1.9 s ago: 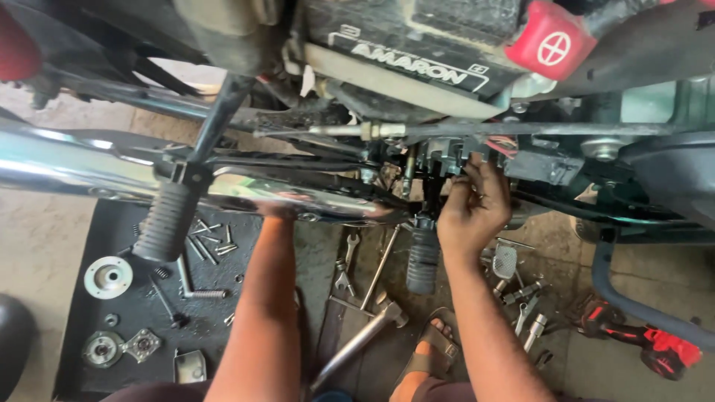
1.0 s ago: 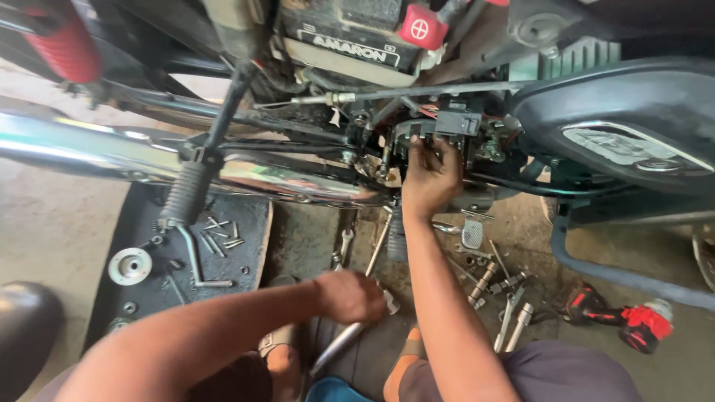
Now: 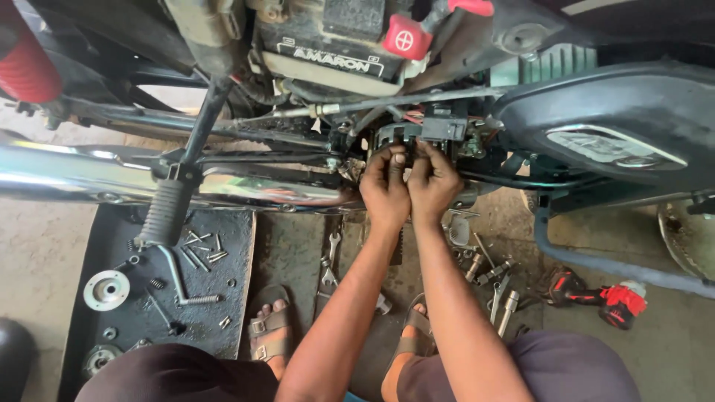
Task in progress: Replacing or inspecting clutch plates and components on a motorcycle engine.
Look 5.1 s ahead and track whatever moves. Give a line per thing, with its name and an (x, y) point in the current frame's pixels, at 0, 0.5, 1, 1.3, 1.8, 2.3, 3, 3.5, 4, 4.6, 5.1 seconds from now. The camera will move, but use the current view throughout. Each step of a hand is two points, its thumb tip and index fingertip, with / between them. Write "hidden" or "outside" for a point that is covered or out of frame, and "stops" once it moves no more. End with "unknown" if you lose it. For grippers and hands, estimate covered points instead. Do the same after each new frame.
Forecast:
left hand: (397, 155)/(399, 149) (392, 151)/(392, 145) (389, 149)/(389, 146) (388, 148)/(389, 147) (390, 144)/(391, 145) stops
right hand: (426, 151)/(426, 139) (426, 161)/(418, 142) (426, 161)/(417, 142) (423, 161)/(415, 142) (423, 164)/(415, 146) (423, 165)/(414, 145) (424, 165)/(417, 145) (423, 164)/(416, 144) (419, 164)/(416, 142) (417, 150)/(418, 142) (412, 166)/(414, 141)

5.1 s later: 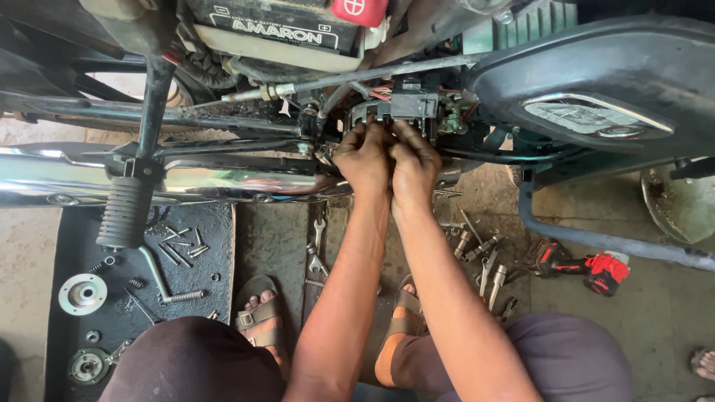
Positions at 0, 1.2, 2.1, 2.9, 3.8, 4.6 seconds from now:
left hand: (375, 123)/(377, 119) (374, 121)/(375, 117) (369, 117)/(376, 119) (372, 113)/(387, 103) (426, 184)/(394, 198) (409, 261)/(401, 263)
right hand: (396, 148)/(398, 120) (391, 149)/(396, 115) (391, 148)/(392, 113) (396, 116)/(400, 112) (396, 89)/(395, 102) (408, 92)/(401, 103)

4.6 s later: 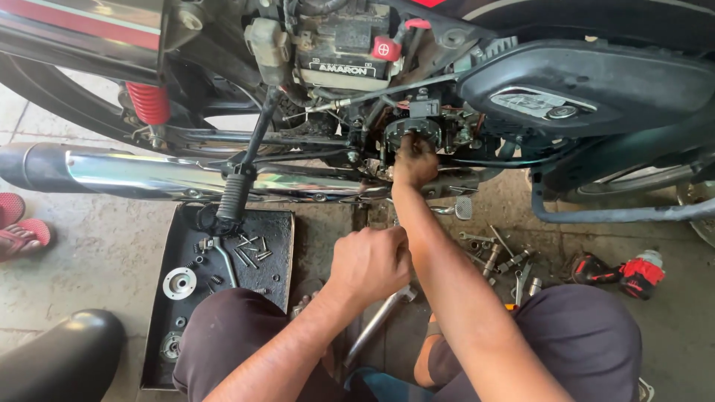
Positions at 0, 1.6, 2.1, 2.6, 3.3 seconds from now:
round silver clutch hub and plate assembly: hidden (550, 367) (548, 362) (556, 356) (603, 326)
right hand: (408, 133)/(404, 142) (581, 391)/(580, 387) (554, 369)/(554, 371) (554, 390)/(559, 391) (649, 310)/(666, 284)

